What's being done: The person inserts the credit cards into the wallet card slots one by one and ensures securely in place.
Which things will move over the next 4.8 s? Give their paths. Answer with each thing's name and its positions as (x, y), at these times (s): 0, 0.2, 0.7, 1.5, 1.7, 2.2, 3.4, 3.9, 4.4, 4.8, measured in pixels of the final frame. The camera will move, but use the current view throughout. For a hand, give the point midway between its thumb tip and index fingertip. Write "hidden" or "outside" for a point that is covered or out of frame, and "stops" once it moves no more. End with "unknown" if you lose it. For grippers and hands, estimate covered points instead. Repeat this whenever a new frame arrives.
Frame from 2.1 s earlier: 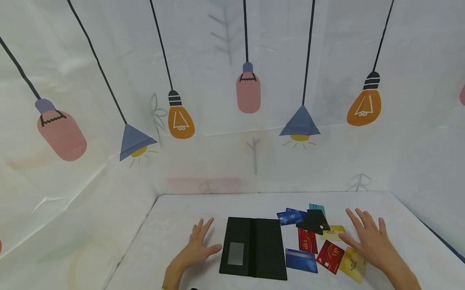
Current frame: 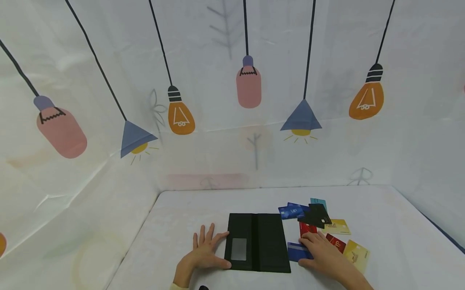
blue card with a stripe: (300, 253) (300, 253) (303, 255) (310, 259) (314, 261) (315, 249) (268, 213) (249, 206) (242, 206) (243, 205)
right hand: (301, 258) (302, 259) (304, 260) (309, 253) (313, 256) (316, 243) (272, 210) (253, 204) (246, 202) (247, 202)

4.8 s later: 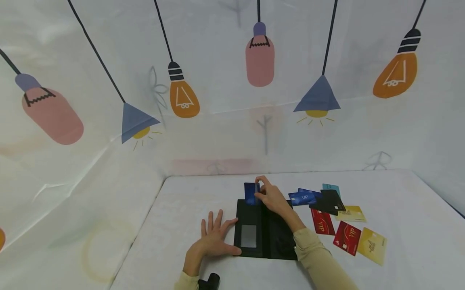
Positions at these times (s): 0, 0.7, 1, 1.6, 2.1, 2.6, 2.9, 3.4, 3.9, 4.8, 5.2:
blue card with a stripe: (252, 193) (251, 193) (251, 193) (250, 194) (250, 195) (250, 200) stops
right hand: (256, 190) (255, 189) (255, 189) (254, 191) (255, 192) (254, 201) (255, 203) (255, 208) (254, 208) (271, 203) (281, 199)

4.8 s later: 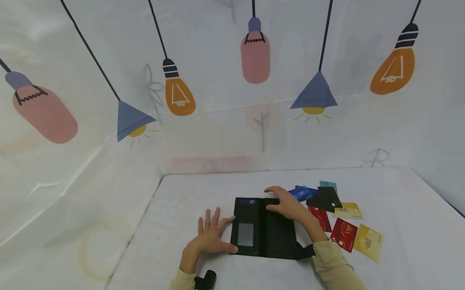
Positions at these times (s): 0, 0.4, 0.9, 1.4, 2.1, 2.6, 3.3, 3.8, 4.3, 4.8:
blue VIP card: (300, 193) (300, 193) (295, 194) (297, 197) (301, 198) (307, 202) (303, 191) (293, 190) (280, 190) (265, 190)
right hand: (268, 200) (277, 197) (292, 196) (297, 200) (302, 199) (307, 195) (304, 184) (298, 183) (284, 185) (267, 185)

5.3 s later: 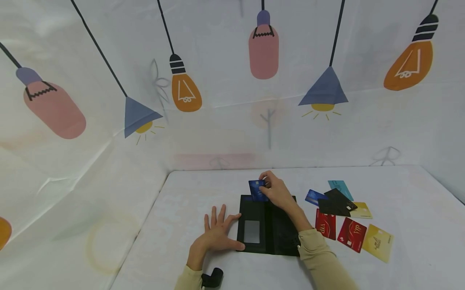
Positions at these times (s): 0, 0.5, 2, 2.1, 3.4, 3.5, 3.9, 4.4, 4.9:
blue VIP card: (258, 191) (254, 192) (253, 193) (253, 193) (253, 198) stops
right hand: (261, 185) (258, 187) (255, 189) (255, 189) (256, 199) (256, 200) (256, 204) (256, 207) (257, 208)

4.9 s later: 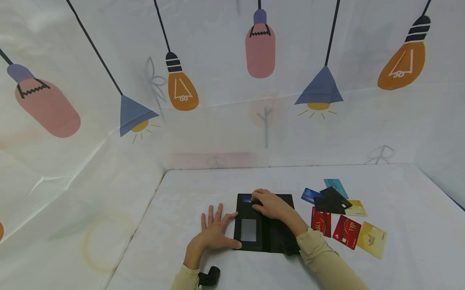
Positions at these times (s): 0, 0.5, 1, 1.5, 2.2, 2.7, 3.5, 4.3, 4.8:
right hand: (253, 207) (253, 206) (262, 203) (284, 197) (314, 188) (333, 192) (337, 197) stops

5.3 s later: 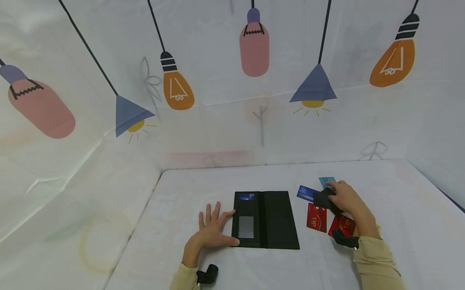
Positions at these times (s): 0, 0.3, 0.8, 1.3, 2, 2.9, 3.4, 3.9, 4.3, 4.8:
black card: (330, 201) (331, 202) (333, 204) (332, 203) (329, 195) (324, 193) (318, 191) (308, 188) (302, 186) (291, 185)
right hand: (333, 193) (333, 195) (334, 197) (333, 195) (332, 190) (326, 185) (320, 183) (310, 180) (305, 178) (293, 177)

